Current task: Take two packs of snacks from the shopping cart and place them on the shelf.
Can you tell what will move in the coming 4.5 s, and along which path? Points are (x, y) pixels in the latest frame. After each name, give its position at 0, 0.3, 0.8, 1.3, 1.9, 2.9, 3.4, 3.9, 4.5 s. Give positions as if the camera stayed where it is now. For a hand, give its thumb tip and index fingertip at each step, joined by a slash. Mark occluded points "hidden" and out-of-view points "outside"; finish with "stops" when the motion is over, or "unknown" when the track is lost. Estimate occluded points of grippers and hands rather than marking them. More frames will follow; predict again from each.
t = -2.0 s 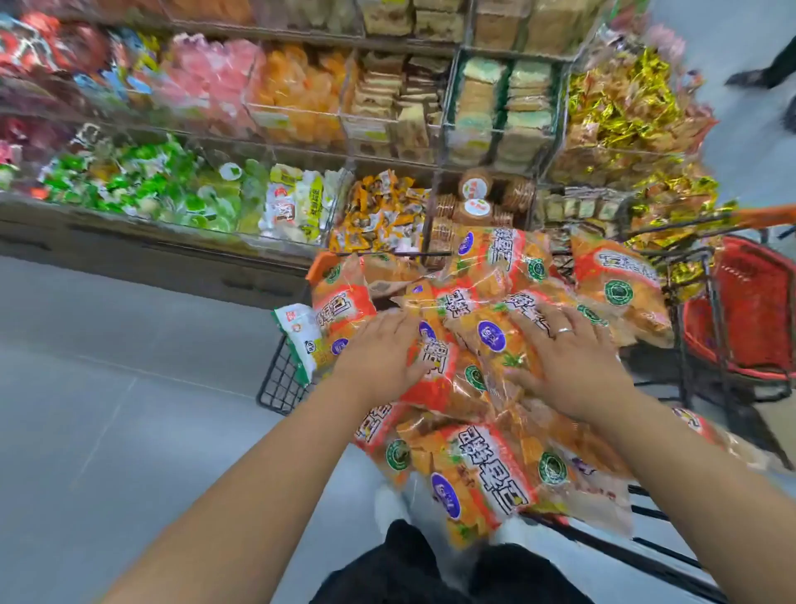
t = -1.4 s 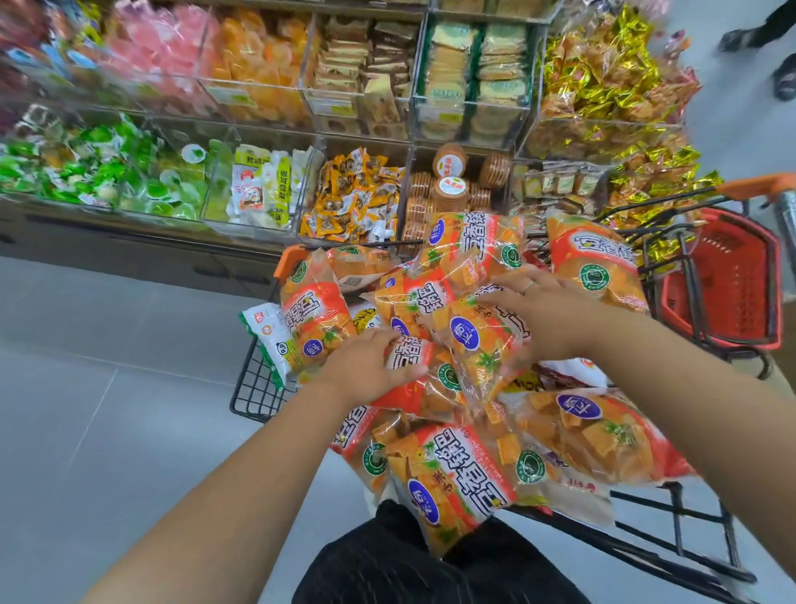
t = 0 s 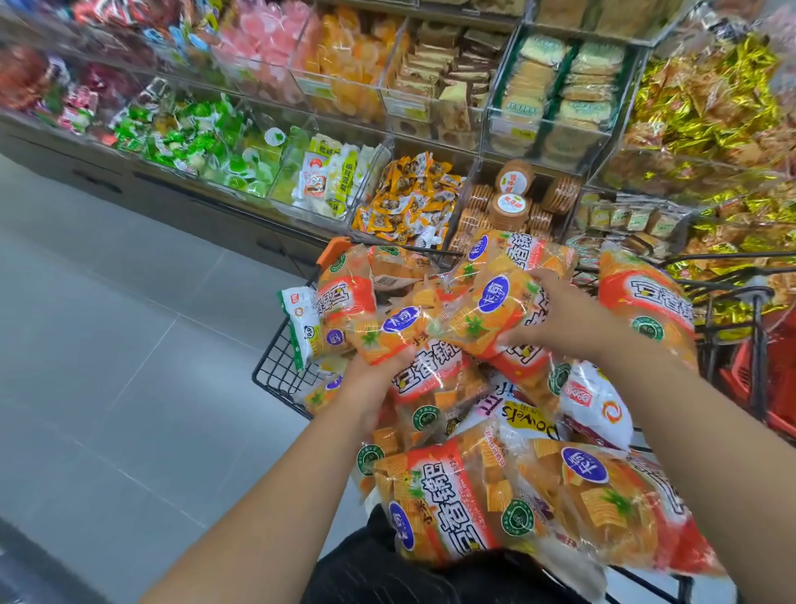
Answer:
orange rice cracker snack pack: (417, 367) (401, 349) (317, 342) (7, 511) outside outside outside outside hidden
orange rice cracker snack pack: (510, 318) (511, 304) (433, 283) (141, 421) outside outside outside outside hidden
left hand: (422, 343)/(388, 342) (416, 320)/(379, 310) (316, 307)/(303, 294) outside outside outside outside unknown
right hand: (496, 338)/(529, 265) (488, 310)/(537, 242) (400, 273)/(450, 220) (99, 419)/(133, 346) outside outside outside outside unknown

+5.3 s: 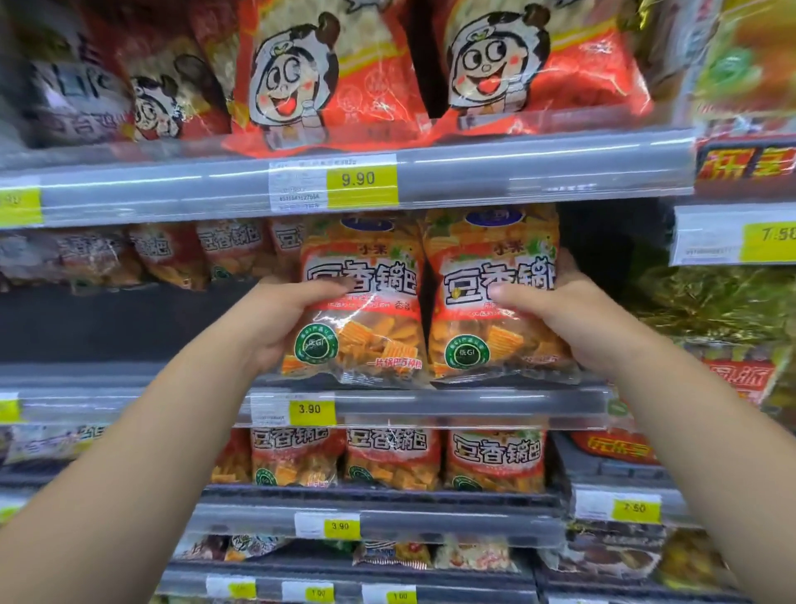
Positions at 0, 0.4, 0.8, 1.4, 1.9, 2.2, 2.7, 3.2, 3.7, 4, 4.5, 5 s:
orange rice cracker snack pack: (358, 299) (348, 286) (364, 287) (373, 269) (378, 260) (387, 254) (390, 256) (386, 256) (380, 254) (380, 254) (380, 254) hidden
orange rice cracker snack pack: (495, 294) (495, 275) (493, 273) (481, 257) (485, 252) (486, 251) (488, 251) (490, 250) (508, 248) (508, 248) hidden hidden
left hand: (351, 293)/(349, 290) (358, 271)/(341, 249) (388, 321)/(363, 274) (376, 290)/(361, 265) (375, 280)/(372, 255) (385, 269)/(374, 248) (390, 283)/(374, 258) (389, 279)/(373, 261) (402, 316)/(363, 288) (369, 394)/(329, 334) outside unknown
right hand: (484, 298)/(509, 256) (484, 303)/(507, 263) (489, 325)/(503, 277) (477, 289)/(490, 268) (494, 277)/(507, 262) (502, 278)/(514, 263) (503, 273)/(519, 263) (503, 273)/(520, 262) (486, 317)/(499, 262) (434, 377)/(429, 320) outside/(101, 544) unknown

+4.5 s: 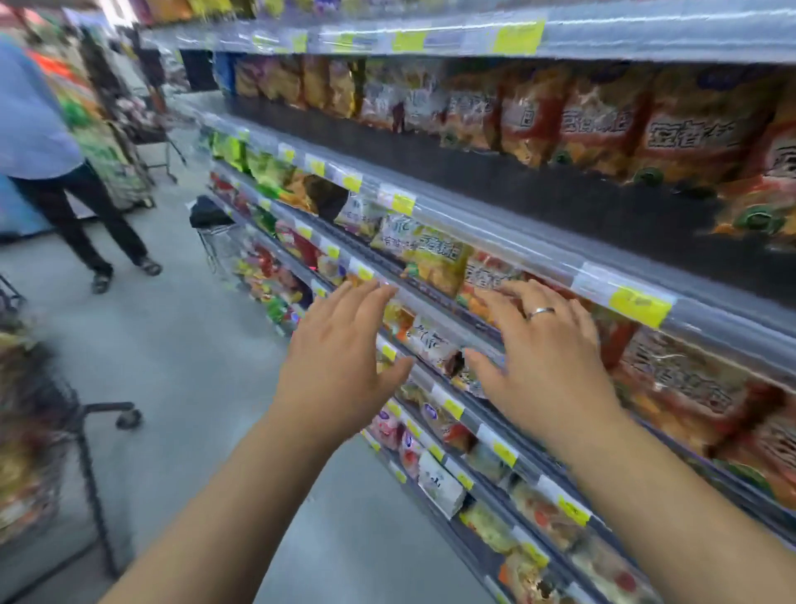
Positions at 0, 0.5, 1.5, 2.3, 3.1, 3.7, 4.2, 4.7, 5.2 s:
left hand: (410, 358)/(386, 291) (53, 442)/(14, 386) outside outside outside outside outside outside outside
right hand: (468, 351)/(483, 296) (123, 409)/(136, 348) outside outside outside outside outside outside outside

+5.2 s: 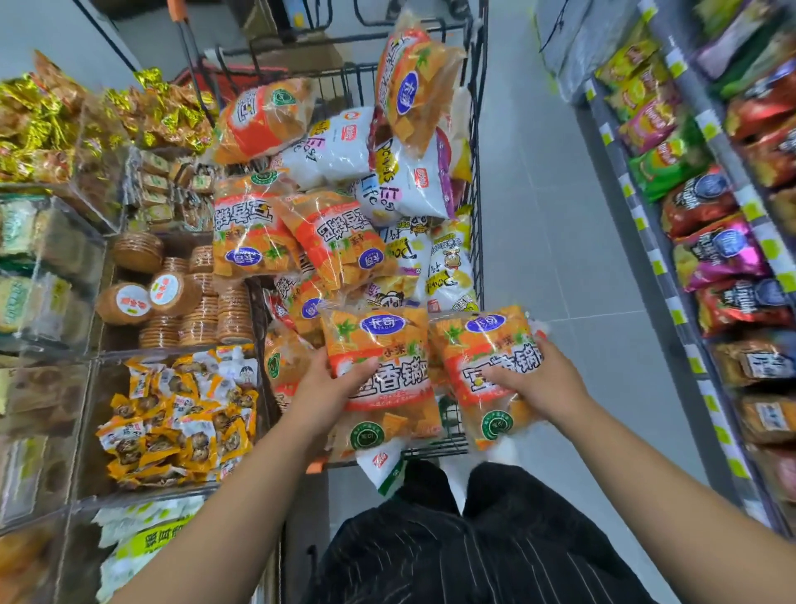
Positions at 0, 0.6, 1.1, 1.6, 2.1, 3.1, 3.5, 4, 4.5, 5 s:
orange rice cracker snack pack: (382, 376) (686, 473) outside hidden hidden hidden hidden hidden hidden hidden
orange rice cracker snack pack: (493, 371) outside outside hidden hidden hidden hidden hidden hidden hidden
left hand: (381, 357)/(355, 340) (686, 447)/(645, 407) outside unknown
right hand: (478, 369)/(506, 351) outside outside unknown

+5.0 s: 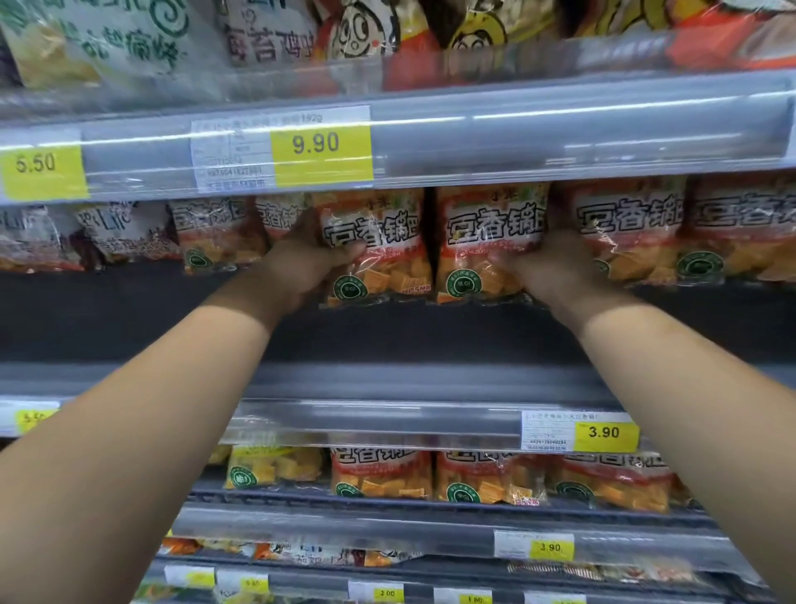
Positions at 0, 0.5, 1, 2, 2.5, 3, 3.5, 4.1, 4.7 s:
orange rice cracker snack pack: (373, 245) (375, 238) (378, 236) (371, 269) hidden hidden hidden hidden hidden
orange rice cracker snack pack: (490, 242) (486, 237) (486, 234) (453, 301) hidden hidden hidden hidden hidden
left hand: (365, 243)/(331, 208) (387, 251)/(335, 217) (381, 267)/(334, 218) (179, 559)/(116, 488) unknown
right hand: (486, 249)/(509, 235) (484, 251)/(538, 219) (480, 285)/(489, 250) (227, 523)/(212, 442) outside unknown

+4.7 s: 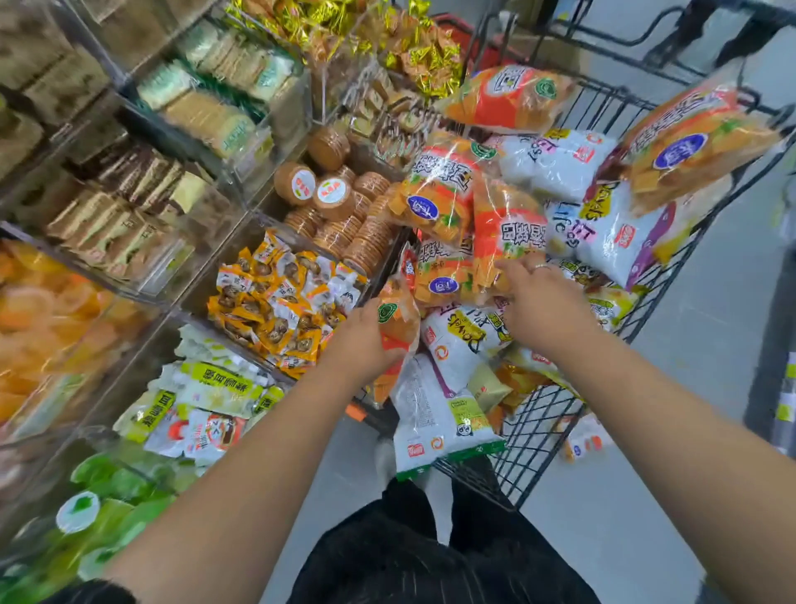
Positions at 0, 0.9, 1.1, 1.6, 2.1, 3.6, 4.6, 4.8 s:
orange rice cracker snack pack: (396, 330) (397, 315) (416, 317) (410, 363) (412, 370) (448, 407) outside outside
orange rice cracker snack pack: (510, 237) (495, 243) (497, 233) (498, 263) (529, 323) (560, 455) outside outside
left hand: (406, 350)/(379, 299) (414, 323)/(385, 291) (423, 338)/(407, 291) (409, 415)/(439, 362) (405, 350)/(398, 357) (452, 452)/(450, 391) outside outside
right hand: (516, 295)/(505, 252) (523, 239)/(498, 211) (517, 249)/(507, 204) (506, 267)/(525, 220) (516, 301)/(563, 291) (612, 438)/(592, 435) outside unknown

